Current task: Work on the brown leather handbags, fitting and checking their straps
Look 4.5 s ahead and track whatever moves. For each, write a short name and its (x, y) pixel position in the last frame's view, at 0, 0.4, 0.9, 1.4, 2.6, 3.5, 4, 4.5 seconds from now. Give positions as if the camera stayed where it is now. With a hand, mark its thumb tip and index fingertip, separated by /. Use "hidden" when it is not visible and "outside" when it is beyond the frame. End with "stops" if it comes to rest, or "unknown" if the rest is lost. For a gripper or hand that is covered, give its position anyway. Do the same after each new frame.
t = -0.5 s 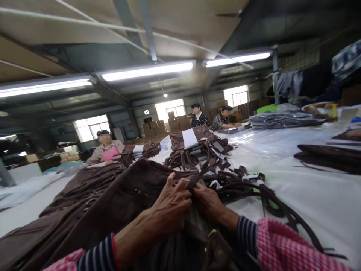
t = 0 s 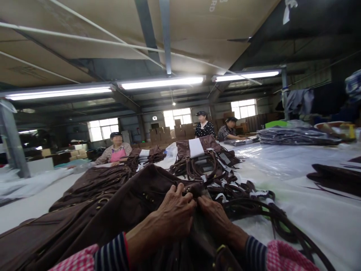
brown leather handbag with beige lining: (155, 241) (151, 270) outside outside (165, 243) (159, 247) (156, 248) (156, 240)
bundle of brown straps with white band: (268, 215) (268, 215) (268, 215) (268, 215) (273, 237) (270, 234) (268, 229) (270, 229)
left hand: (191, 218)/(193, 208) (198, 228)/(199, 227) (202, 230)/(199, 229) (201, 225)/(206, 222) (200, 217)/(196, 222) unknown
right hand: (202, 207)/(198, 209) (209, 224)/(212, 230) (210, 231)/(207, 235) unknown

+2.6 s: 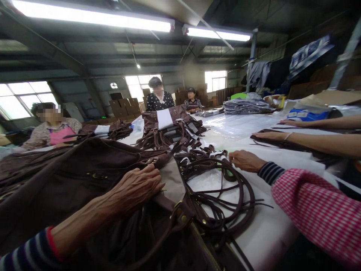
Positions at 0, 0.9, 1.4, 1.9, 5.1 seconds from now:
brown leather handbag with beige lining: (116, 222) (109, 227) (105, 230) (105, 222) (110, 225)
bundle of brown straps with white band: (220, 184) (220, 182) (217, 180) (219, 180) (220, 173)
right hand: (233, 162)/(231, 165) (231, 171)/(230, 171) (235, 170)/(233, 176) (234, 169)/(236, 175) (157, 187)/(153, 177)

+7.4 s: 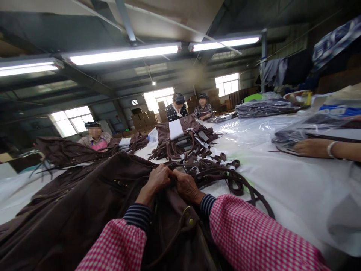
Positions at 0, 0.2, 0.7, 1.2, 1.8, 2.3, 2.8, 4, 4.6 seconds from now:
brown leather handbag with beige lining: (144, 226) (146, 220) (147, 229) (143, 251) (145, 248) (145, 244) (141, 223) (143, 226) (143, 236)
bundle of brown straps with white band: (234, 182) (234, 182) (235, 195) (238, 194) (223, 192) (223, 192) (223, 192) (234, 195) (228, 189)
left hand: (167, 179)/(173, 179) (169, 179)/(171, 179) (169, 180)/(169, 181) stops
right hand: (177, 181)/(172, 179) (179, 176)/(175, 174) (241, 167)/(240, 170) (237, 174)/(241, 177) (185, 177)/(181, 177) (164, 167)/(164, 174) (193, 189)/(189, 182) (236, 164)/(234, 165) (232, 156)/(231, 150)

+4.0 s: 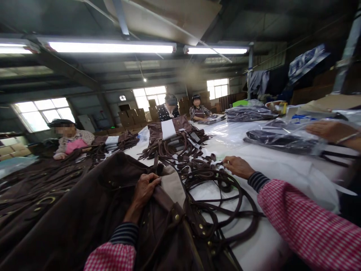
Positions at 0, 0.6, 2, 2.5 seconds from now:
brown leather handbag with beige lining: (135, 226) (135, 236) (132, 232) (134, 244)
bundle of brown straps with white band: (223, 192) (218, 186) (215, 192) (213, 195)
right hand: (225, 164)/(223, 165) (222, 157)/(221, 152) (206, 163)/(202, 159) (205, 189)/(205, 190)

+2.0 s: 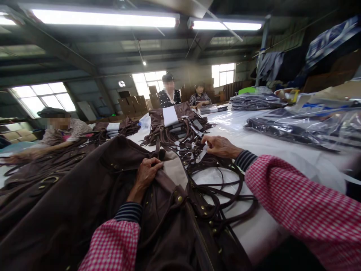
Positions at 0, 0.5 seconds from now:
brown leather handbag with beige lining: (135, 211) (138, 221)
right hand: (209, 150)/(204, 145) (206, 174)/(206, 175)

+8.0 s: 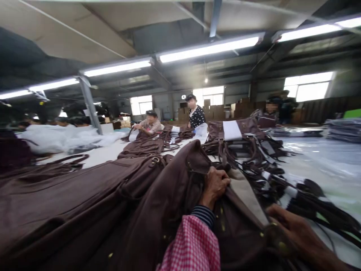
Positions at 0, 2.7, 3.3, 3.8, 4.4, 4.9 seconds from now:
brown leather handbag with beige lining: (206, 230) hidden (204, 230) (204, 229) (202, 226) (204, 222)
bundle of brown straps with white band: (307, 211) (327, 219) (318, 226) (314, 229) (324, 231) (315, 225)
right hand: (267, 216)/(271, 224) (270, 201)/(268, 201) (305, 190)/(309, 191) (318, 182)/(320, 179) (318, 207)/(307, 205) (317, 195)/(319, 197)

